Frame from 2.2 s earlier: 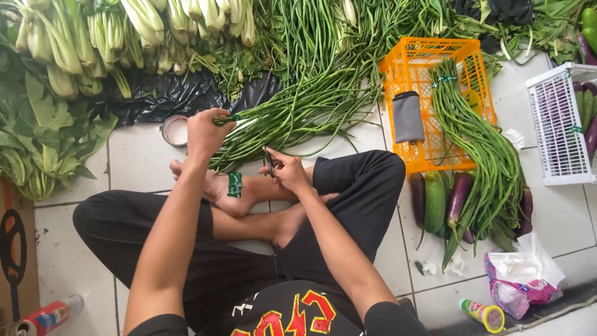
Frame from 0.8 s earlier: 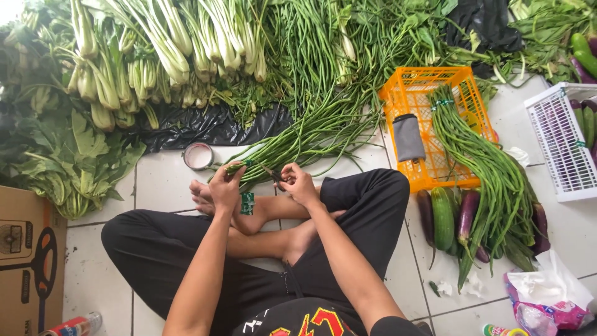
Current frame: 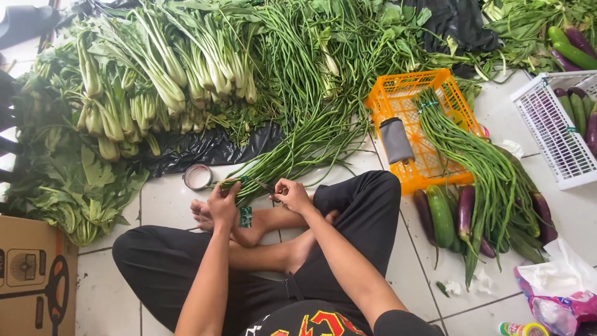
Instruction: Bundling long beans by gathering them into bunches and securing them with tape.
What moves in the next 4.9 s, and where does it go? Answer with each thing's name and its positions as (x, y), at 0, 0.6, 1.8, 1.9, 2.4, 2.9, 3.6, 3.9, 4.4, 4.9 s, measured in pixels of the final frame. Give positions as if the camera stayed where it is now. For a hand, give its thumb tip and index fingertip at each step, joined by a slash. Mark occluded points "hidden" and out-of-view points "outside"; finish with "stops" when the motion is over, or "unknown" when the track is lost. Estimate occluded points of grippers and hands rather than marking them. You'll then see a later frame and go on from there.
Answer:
bunch of long beans: (289, 157) (290, 158) (282, 156) (281, 157) (283, 158) (281, 159) (281, 157) (278, 162) (281, 164) (279, 167)
small black and orange scissors: (274, 193) (273, 196) (274, 187) (270, 187) (268, 183) (267, 182) (264, 181) (267, 184) (265, 193) (265, 204)
green printed tape strip: (244, 179) (241, 180) (235, 178) (235, 180) (239, 179) (238, 179) (239, 180) (244, 185) (245, 184) (241, 202)
left hand: (240, 183)/(234, 178) (233, 182)/(230, 181) (224, 179)/(221, 176) (224, 181)/(221, 177) (225, 180)/(225, 179) (224, 181)/(225, 181) (227, 181)/(228, 183) (231, 184)/(231, 186) stops
right hand: (276, 198)/(277, 194) (276, 200)/(277, 196) (273, 193)/(273, 181) (272, 193)/(268, 179) (272, 193)/(266, 180) (273, 191)/(267, 178) (269, 187)/(264, 177) (270, 187)/(264, 178) (271, 197)/(266, 189) (272, 206)/(267, 198)

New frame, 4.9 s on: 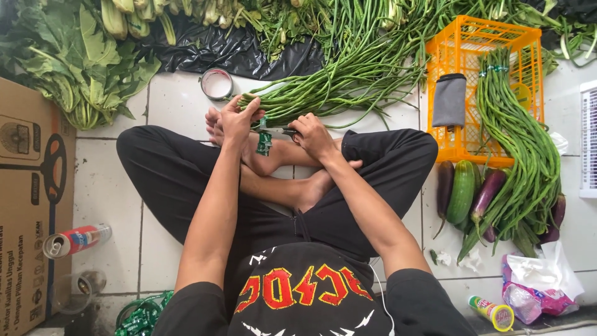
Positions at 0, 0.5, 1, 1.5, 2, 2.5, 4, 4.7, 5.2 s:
bunch of long beans: (312, 93) (306, 93) (307, 89) (307, 89) (307, 89) (307, 89) (311, 82) (306, 86) (300, 85)
small black and orange scissors: (287, 133) (302, 128) (304, 125) (301, 125) (299, 130) (297, 131) (304, 124) stops
green printed tape strip: (263, 123) (273, 123) (277, 121) (275, 123) (273, 128) (270, 136) hidden hidden hidden
left hand: (256, 101)/(253, 96) (250, 98)/(234, 82) (271, 128)/(269, 123) (269, 134)/(267, 129) (272, 141)/(272, 131) (270, 144)/(270, 139) (283, 111)/(279, 117) (283, 115)/(274, 111) (280, 109)/(281, 103)
right hand: (294, 136)/(291, 127) (306, 136)/(305, 123) (309, 134)/(308, 121) (308, 136)/(307, 123) (307, 139)/(304, 126) (306, 137)/(304, 127) (286, 97)/(283, 85) (272, 102)/(277, 81) (286, 115)/(281, 82)

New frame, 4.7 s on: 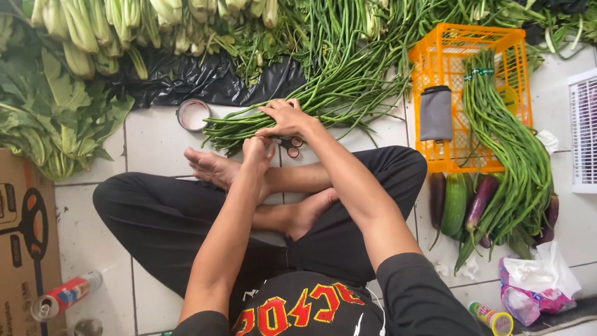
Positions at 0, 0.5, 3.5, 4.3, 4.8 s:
bunch of long beans: (289, 110) (283, 111) (349, 18) hidden hidden
left hand: (269, 141)/(260, 135) (265, 139)/(265, 131) (242, 125)/(245, 120) (245, 125)/(249, 121) (248, 131)/(253, 126)
right hand: (256, 134)/(259, 109) (272, 141)/(263, 109) outside (361, 111)/(367, 126) (364, 141)/(369, 153)

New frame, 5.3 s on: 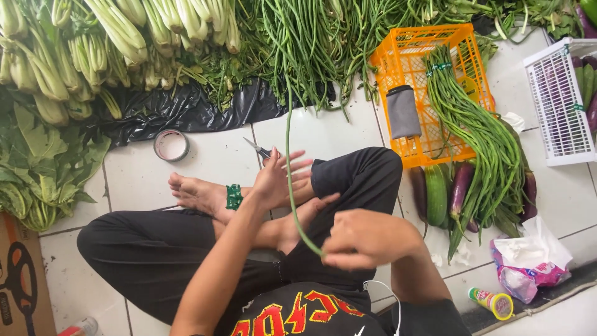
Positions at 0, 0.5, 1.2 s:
single long bean: (289, 173) (252, 183) (344, 58)
left hand: (270, 146)/(299, 151) (195, 124)/(203, 120) (225, 144)/(225, 128)
right hand: (333, 260)/(342, 260) (403, 188)/(397, 179) (340, 104)/(333, 84)

